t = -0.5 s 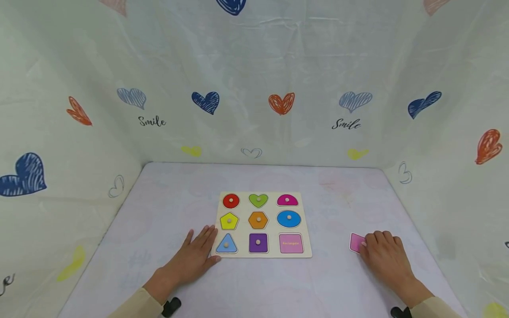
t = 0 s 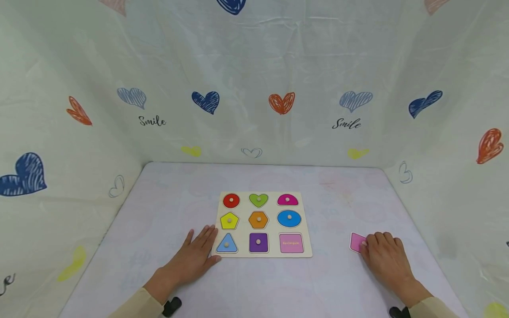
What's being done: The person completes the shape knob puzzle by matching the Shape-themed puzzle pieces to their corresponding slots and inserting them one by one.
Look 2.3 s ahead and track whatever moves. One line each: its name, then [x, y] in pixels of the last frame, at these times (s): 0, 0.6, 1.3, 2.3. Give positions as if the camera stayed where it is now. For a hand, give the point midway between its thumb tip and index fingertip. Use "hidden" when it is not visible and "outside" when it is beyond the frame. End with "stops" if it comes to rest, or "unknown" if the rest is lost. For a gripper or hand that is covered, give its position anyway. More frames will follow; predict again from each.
pink rectangle puzzle piece: [363, 245] [350, 238] [311, 234] [291, 241]
right hand: [367, 249] [355, 239] [314, 237] [293, 242]

